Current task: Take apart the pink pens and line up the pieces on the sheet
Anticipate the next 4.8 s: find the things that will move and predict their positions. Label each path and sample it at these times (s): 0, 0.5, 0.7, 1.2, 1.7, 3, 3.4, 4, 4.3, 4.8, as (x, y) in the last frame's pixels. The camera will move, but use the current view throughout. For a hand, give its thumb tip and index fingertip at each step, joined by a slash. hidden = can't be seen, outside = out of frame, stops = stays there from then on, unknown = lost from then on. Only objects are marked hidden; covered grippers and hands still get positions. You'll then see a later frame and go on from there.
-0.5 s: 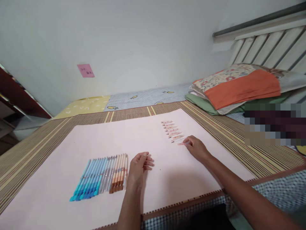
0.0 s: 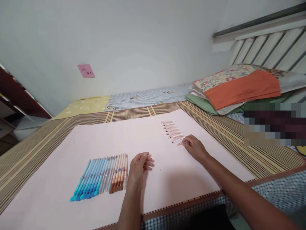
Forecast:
left hand: (149, 152)/(149, 154) (149, 153)/(149, 155) (149, 153)/(149, 155) (150, 152)/(150, 155) (150, 152)/(150, 155) (151, 156)/(149, 159) (143, 169)/(141, 171) unknown
right hand: (184, 143)/(183, 144) (182, 142)/(182, 142) (181, 141)/(181, 142) (181, 141)/(181, 142) (182, 141)/(181, 142) (200, 215)/(198, 217) (195, 227)/outside (182, 227)/outside (178, 226)/outside outside

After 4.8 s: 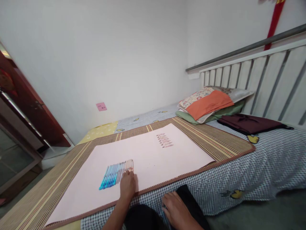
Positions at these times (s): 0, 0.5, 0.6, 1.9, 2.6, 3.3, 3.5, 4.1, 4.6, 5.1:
pink pen barrel: (132, 165) (133, 165) (134, 165) (138, 174) (153, 182) (151, 160) (155, 151) (158, 150) (155, 152) (155, 152)
left hand: (132, 176)/(134, 176) (135, 174)/(136, 174) (134, 173)/(135, 174) (139, 182)/(138, 191) (156, 195)/(157, 203) (150, 158)/(150, 158) (153, 153)/(153, 154) (156, 150)/(157, 157) (153, 150)/(155, 158) (152, 150)/(155, 157)
right hand: (164, 207)/(163, 208) (173, 195)/(172, 196) (173, 195)/(172, 196) (180, 189)/(176, 193) (159, 183)/(156, 182) (154, 162)/(155, 165) (161, 148)/(161, 150) (160, 149)/(160, 152) stops

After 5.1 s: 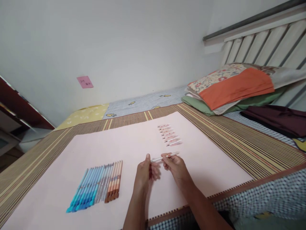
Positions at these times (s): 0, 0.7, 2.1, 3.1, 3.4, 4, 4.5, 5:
pink pen barrel: (157, 160) (158, 159) (152, 161) (152, 159) (151, 161) (158, 164) (166, 160) (175, 146)
white pen refill: hidden hidden (162, 159) (164, 159) (161, 159) (168, 166) (170, 171) (164, 165)
short pink pen end piece: (175, 154) (175, 153) (177, 152) (179, 152) (175, 153) (178, 155) (177, 156) (181, 145)
left hand: (152, 154)/(156, 163) (155, 157)/(155, 162) (158, 160)/(154, 158) (151, 157)/(149, 157) (156, 158)/(154, 158) (165, 163)/(162, 162) (163, 163)/(160, 160) (157, 159)/(154, 158)
right hand: (163, 155)/(161, 157) (163, 155)/(162, 156) (169, 152)/(167, 153) (172, 151)/(171, 153) (167, 153)/(166, 156) (170, 157)/(169, 158) (172, 161)/(172, 161) (179, 147)/(179, 149)

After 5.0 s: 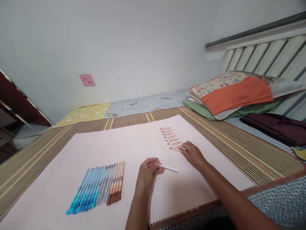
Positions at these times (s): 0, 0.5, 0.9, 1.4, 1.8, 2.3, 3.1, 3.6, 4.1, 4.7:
short pink pen end piece: (183, 148) (181, 149) (182, 150) (184, 149) (184, 150) (181, 150) (175, 153) (181, 152) stops
right hand: (182, 151)/(182, 152) (181, 148)/(181, 151) (182, 150)/(180, 149) (183, 149)/(182, 146) (182, 149)/(180, 147) (181, 150)/(178, 150) (178, 153)/(171, 151) (182, 151)/(177, 148) (183, 150)/(179, 149) (184, 151)/(180, 150)

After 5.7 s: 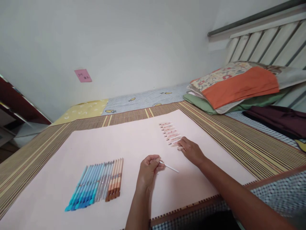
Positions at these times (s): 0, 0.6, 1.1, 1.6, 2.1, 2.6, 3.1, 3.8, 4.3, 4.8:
white pen refill: (169, 167) (169, 167) (167, 165) (177, 151) (178, 146) stops
short pink pen end piece: (180, 148) (181, 148) (173, 167) (181, 153) (182, 151) (182, 150) (183, 150) (187, 145) (184, 149) (183, 149)
right hand: (184, 146)/(179, 147) (183, 146)/(178, 144) (170, 164)/(170, 167) (184, 152)/(182, 152) (185, 148)/(184, 150) (184, 146)/(183, 149) (184, 147)/(183, 149) (183, 141)/(187, 146) (185, 143)/(188, 145) (187, 147)/(186, 148)

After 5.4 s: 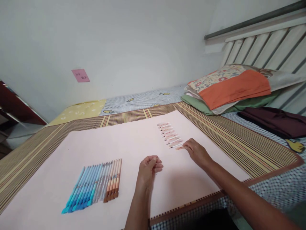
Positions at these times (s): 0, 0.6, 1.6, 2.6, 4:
right hand: (185, 146)/(184, 149) (184, 145)/(181, 147) (182, 146)/(180, 148) (188, 145)/(184, 141) (180, 146)/(178, 148)

